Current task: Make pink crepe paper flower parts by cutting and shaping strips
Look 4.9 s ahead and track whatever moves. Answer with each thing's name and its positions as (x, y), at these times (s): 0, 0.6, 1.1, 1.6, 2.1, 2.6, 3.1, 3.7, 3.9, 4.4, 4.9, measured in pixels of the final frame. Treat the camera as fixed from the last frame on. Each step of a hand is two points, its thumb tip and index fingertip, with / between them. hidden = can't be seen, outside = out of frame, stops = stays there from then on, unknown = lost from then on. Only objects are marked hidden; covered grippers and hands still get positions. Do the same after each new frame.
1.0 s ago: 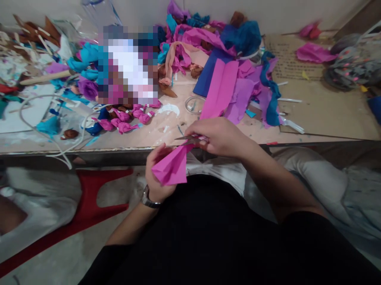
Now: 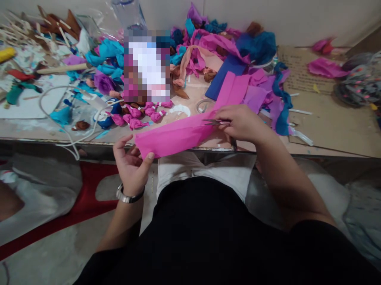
long pink crepe paper strip: (201, 125) (206, 127) (221, 124) (223, 124) (221, 124) (220, 125) (220, 124) (223, 124) (222, 124) (226, 123) (231, 123)
pink-handled scissors: (219, 122) (231, 125) (216, 166) (225, 169) (228, 169) (237, 169) (235, 167) (241, 171) (245, 167) (282, 189) (300, 184)
left hand: (157, 155)/(133, 138) (156, 161)/(151, 153) (172, 159)/(176, 146) (187, 177)/(180, 146) (182, 166)/(178, 150) (175, 169)/(174, 154) (196, 175)/(175, 162) (190, 171)/(188, 170) (190, 169)/(187, 170) (199, 161)/(198, 159) (205, 160)/(202, 157)
right hand: (222, 126)/(211, 126) (230, 129)/(218, 126) (209, 161)/(204, 162) (211, 158)/(207, 159) (214, 158)/(209, 158) (216, 163)/(211, 156) (215, 165)/(206, 151) (220, 169)/(213, 164) (219, 167)/(216, 164) (233, 175)/(233, 174) (232, 175)/(240, 160)

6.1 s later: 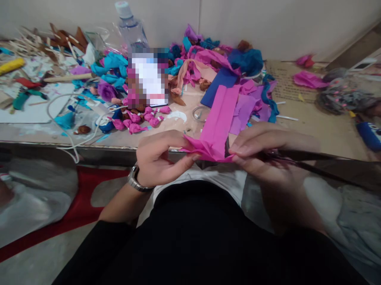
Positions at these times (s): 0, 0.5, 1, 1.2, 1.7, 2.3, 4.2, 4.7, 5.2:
long pink crepe paper strip: (215, 128) (214, 129) (215, 128) (215, 128) (191, 139) (171, 126) (185, 124) stops
pink-handled scissors: (289, 158) (281, 157) (274, 157) (271, 156) (234, 116) (209, 124) (262, 123) (261, 121) (262, 119)
left hand: (199, 157)/(194, 151) (198, 156)/(188, 150) (197, 143)/(182, 137) (200, 145)/(183, 131) (149, 119)/(141, 117) (111, 128)/(111, 128) (124, 137)/(105, 122) (126, 136)/(116, 118) (122, 128)/(117, 117)

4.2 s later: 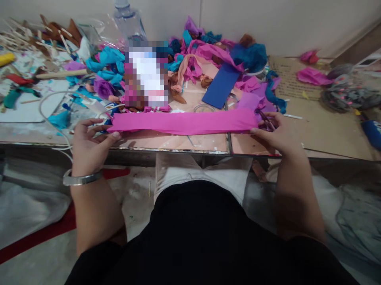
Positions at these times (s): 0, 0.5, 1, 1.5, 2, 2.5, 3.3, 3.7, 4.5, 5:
long pink crepe paper strip: (186, 123) (185, 123) (185, 121) (185, 125) (183, 126) (182, 129) (183, 129) (183, 130) (179, 129) (179, 129)
pink-handled scissors: (266, 121) (265, 120) (266, 117) (263, 119) (257, 120) (257, 121) (256, 120) (255, 120) (258, 118) (250, 128)
left hand: (122, 137)/(102, 121) (124, 136)/(113, 116) (121, 128)/(115, 116) (120, 128)/(117, 123) (122, 136)/(117, 131) (119, 136)/(112, 127) (172, 145)/(173, 125) (175, 146)/(173, 125) (196, 144)/(193, 124) (197, 143)/(193, 123)
right hand: (250, 131)/(260, 116) (249, 133)/(254, 116) (251, 125)/(253, 114) (250, 127)/(253, 117) (245, 128)/(248, 119) (246, 129)/(249, 117) (245, 127)/(249, 118) (245, 125)/(248, 123) (248, 121)/(249, 117) (244, 131)/(239, 125)

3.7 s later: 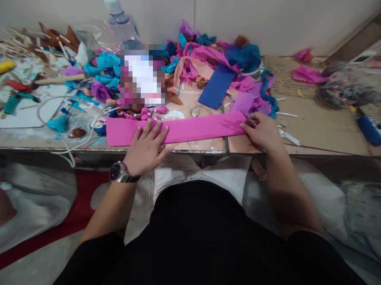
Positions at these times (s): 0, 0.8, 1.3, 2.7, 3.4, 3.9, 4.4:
long pink crepe paper strip: (180, 131) (176, 131) (176, 131) (194, 137) (214, 127) (218, 129) (215, 130)
pink-handled scissors: (251, 120) (254, 118) (246, 127) (298, 129) (317, 102) (330, 99) (334, 96)
left hand: (172, 147)/(170, 126) (193, 145)/(190, 125) (194, 143)/(190, 124) (217, 141)/(234, 129) (198, 133)/(210, 125) (192, 129)/(196, 125) (187, 132)/(181, 129)
right hand: (241, 125)/(244, 123) (243, 120)/(245, 116) (240, 131)/(235, 125) (264, 125)/(266, 124) (283, 111)/(284, 105) (292, 106)/(298, 101) (296, 102)/(301, 101)

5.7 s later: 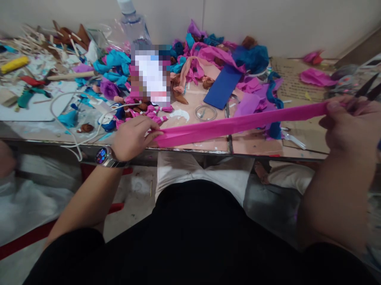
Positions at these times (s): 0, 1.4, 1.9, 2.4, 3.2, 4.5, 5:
long pink crepe paper strip: (235, 125) (215, 84) (216, 108) (206, 115) (198, 117) (188, 112) (187, 112)
pink-handled scissors: (361, 97) (323, 119) (271, 148) (248, 149) (238, 158) (216, 168) (214, 169)
left hand: (163, 134)/(158, 130) (150, 16)/(153, 6) (205, 59)/(199, 31) (211, 161)/(221, 169) (211, 156)/(209, 152) (200, 148)/(204, 162) (199, 149)/(196, 160)
right hand: (321, 105)/(328, 103) (292, 122)/(303, 123) (253, 142)/(253, 141) (230, 148)/(231, 147) (219, 156)/(226, 151) (221, 164)/(208, 175) (219, 164)/(208, 178)

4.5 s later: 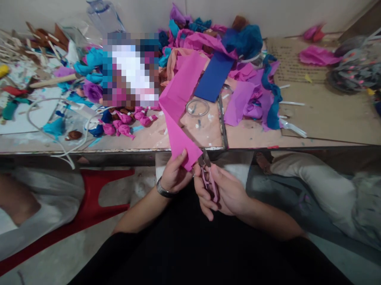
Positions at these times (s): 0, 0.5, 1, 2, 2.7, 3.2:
long pink crepe paper strip: (171, 109) (171, 109) (173, 110) (171, 109) (178, 109) (183, 108)
pink-handled scissors: (206, 168) (205, 168) (207, 166) (230, 160) (230, 159) (242, 169)
left hand: (188, 148)/(195, 162) (187, 149)/(187, 159) (191, 151)/(191, 164) (188, 147)/(184, 151) (196, 153)/(194, 155) (204, 166)/(209, 153)
right hand: (210, 164)/(199, 175) (209, 163)/(199, 178) (210, 160)/(201, 175) (219, 162)/(216, 168) (211, 157)/(213, 158) (225, 162)/(223, 160)

